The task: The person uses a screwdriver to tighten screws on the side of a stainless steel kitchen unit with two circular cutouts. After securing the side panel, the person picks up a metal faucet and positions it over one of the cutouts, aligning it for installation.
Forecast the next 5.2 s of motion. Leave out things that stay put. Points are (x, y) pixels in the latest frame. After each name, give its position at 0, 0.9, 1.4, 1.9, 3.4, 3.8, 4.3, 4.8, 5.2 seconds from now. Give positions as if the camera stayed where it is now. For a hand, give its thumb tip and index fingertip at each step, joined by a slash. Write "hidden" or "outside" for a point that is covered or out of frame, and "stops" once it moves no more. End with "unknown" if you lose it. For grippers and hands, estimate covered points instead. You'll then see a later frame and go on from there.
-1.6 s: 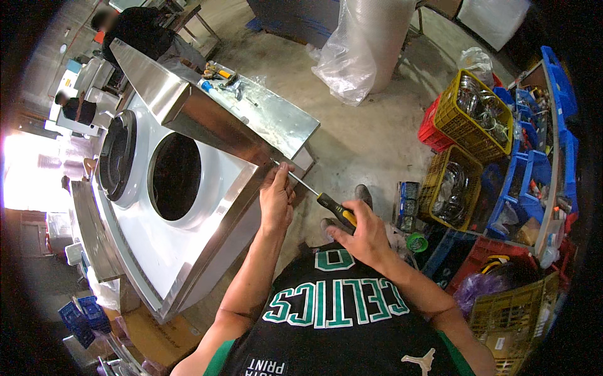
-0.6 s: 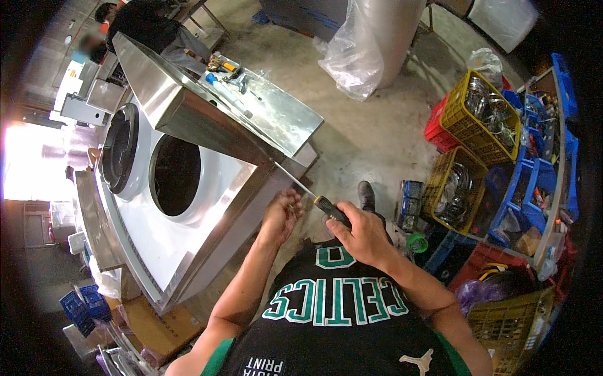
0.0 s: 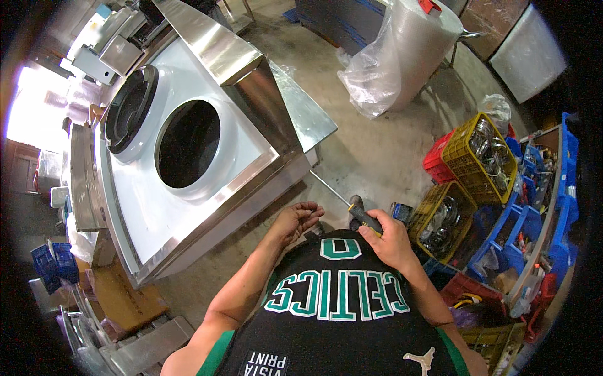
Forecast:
black and yellow screwdriver: (353, 210) (352, 207) (348, 201) (346, 203) (336, 208) stops
left hand: (307, 203)/(314, 204) (289, 168)/(297, 167) (281, 164)/(291, 164) (280, 163)/(289, 162) (292, 164)/(306, 163) (309, 171)/(317, 174) (316, 169)/(318, 175) (312, 168)/(320, 172) (307, 166)/(318, 168)
right hand: (362, 228)/(369, 215) (365, 223)/(368, 211) (361, 222)/(366, 200) (357, 223)/(362, 203) (358, 214)/(340, 218) (348, 234)/(362, 221) (347, 238)/(363, 222) (354, 230)/(358, 224) (362, 220)/(346, 233)

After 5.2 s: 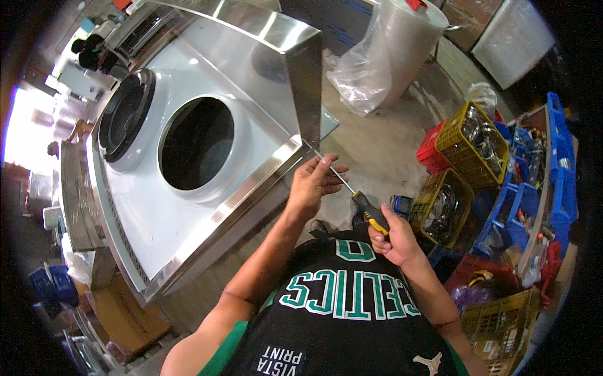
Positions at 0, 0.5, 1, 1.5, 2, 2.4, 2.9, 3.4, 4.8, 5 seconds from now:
left hand: (326, 157)/(334, 158) (324, 161)/(332, 164) (327, 159)/(330, 168) (298, 139)/(285, 151) outside/(311, 39) (322, 2)/(314, 28) (298, 4)/(301, 21) outside/(302, 20) outside outside
right hand: (384, 204)/(370, 219) (368, 211)/(375, 202) (370, 211)/(367, 208) (364, 216)/(371, 198) (369, 206)/(356, 208) (366, 212)/(367, 204) (365, 212)/(368, 190) (363, 204)/(356, 191) (379, 210)/(374, 209) (382, 198)/(366, 213)

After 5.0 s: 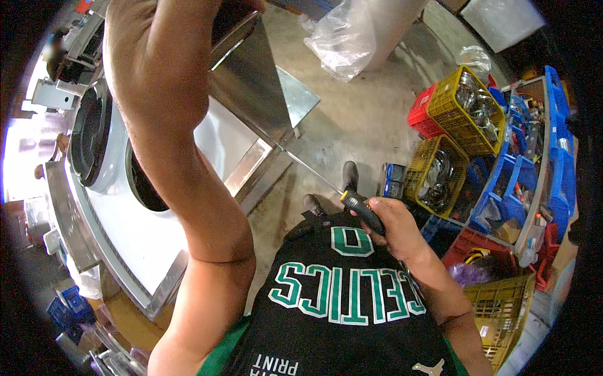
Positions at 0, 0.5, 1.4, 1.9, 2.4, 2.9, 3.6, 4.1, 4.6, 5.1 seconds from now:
black and yellow screwdriver: (346, 196) (339, 205) (344, 200) (345, 196) (349, 188) (344, 190) (340, 197) (351, 205) (349, 193) (333, 200)
left hand: outside (145, 2)/outside outside/(223, 11) outside/(225, 21) (266, 183)/(263, 180) (304, 161)/(312, 158) (280, 158)/(290, 152) (262, 150)/(271, 150) (60, 97)/(63, 53) outside
right hand: (373, 200)/(356, 215) (348, 220)/(348, 200) (354, 211)/(346, 215) (354, 210)/(347, 199) (364, 205)/(366, 185) (379, 205)/(369, 211) (351, 219)/(357, 206) (363, 226)/(375, 215) (360, 217)/(350, 203) (345, 216)/(337, 208)

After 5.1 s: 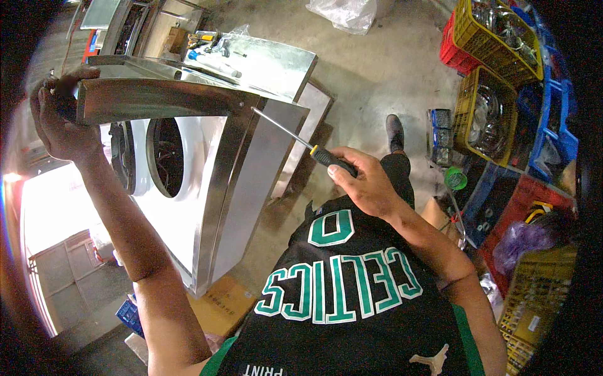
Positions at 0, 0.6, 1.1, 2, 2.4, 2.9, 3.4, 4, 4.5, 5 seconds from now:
black and yellow screwdriver: (317, 152) (306, 145) (309, 141) (305, 131) (306, 135) (331, 134) (350, 131) (337, 126) (334, 127) (328, 129)
left hand: (49, 95)/(56, 81) (47, 96)/(62, 74) (54, 95)/(61, 71) (69, 83)/(78, 68) (72, 88)/(81, 82) (94, 178)/(112, 161) (258, 112)/(267, 106) (254, 103)/(264, 97) stops
right hand: (332, 169)/(328, 161) (322, 155)/(315, 155) (322, 153)/(319, 140) (326, 151)/(312, 119) (323, 155)/(314, 123) (348, 155)/(345, 126) (366, 155)/(360, 123) (356, 145)/(345, 112) (349, 144)/(344, 117) (343, 148)/(338, 118)

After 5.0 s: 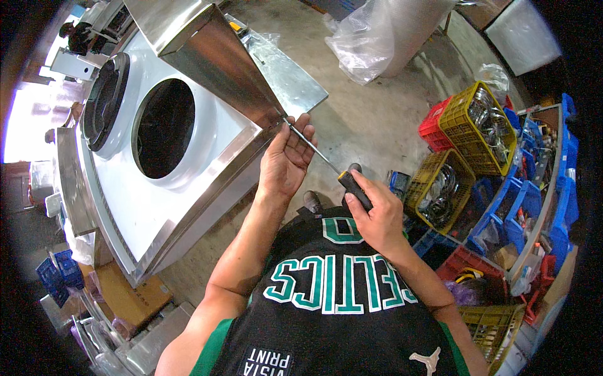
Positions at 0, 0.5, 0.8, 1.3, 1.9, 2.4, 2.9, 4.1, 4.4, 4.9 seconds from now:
left hand: (282, 125)/(292, 120) (282, 122)/(290, 117) (280, 122)/(288, 115) (277, 120)/(288, 119) (303, 137)/(311, 138) (304, 135)/(312, 140) (308, 136)/(311, 147) (303, 133)/(306, 142) (306, 136)/(314, 139) (304, 134)/(310, 141)
right hand: (350, 196)/(356, 173) (351, 194)/(356, 169) (353, 193)/(359, 169) (354, 186)/(344, 190) (346, 195)/(343, 194) (361, 189)/(344, 201) (353, 194)/(353, 190) (361, 195)/(352, 192) (365, 187)/(343, 205) (362, 199)/(356, 191)

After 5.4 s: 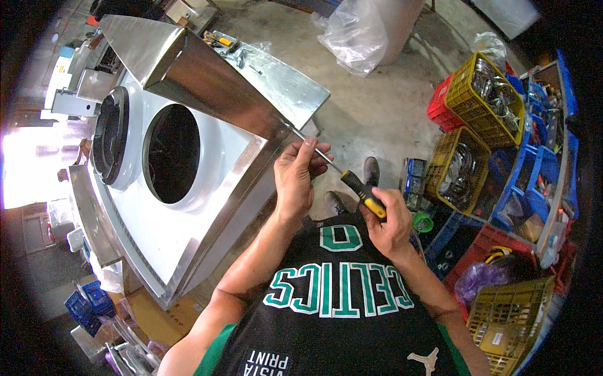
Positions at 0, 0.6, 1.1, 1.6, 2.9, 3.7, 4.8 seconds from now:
right hand: (362, 206)/(376, 185) (385, 179)/(366, 196) (380, 184)/(371, 192) (383, 185)/(370, 185) (371, 203)/(379, 189) (374, 192)/(373, 188) (378, 185)/(366, 196)

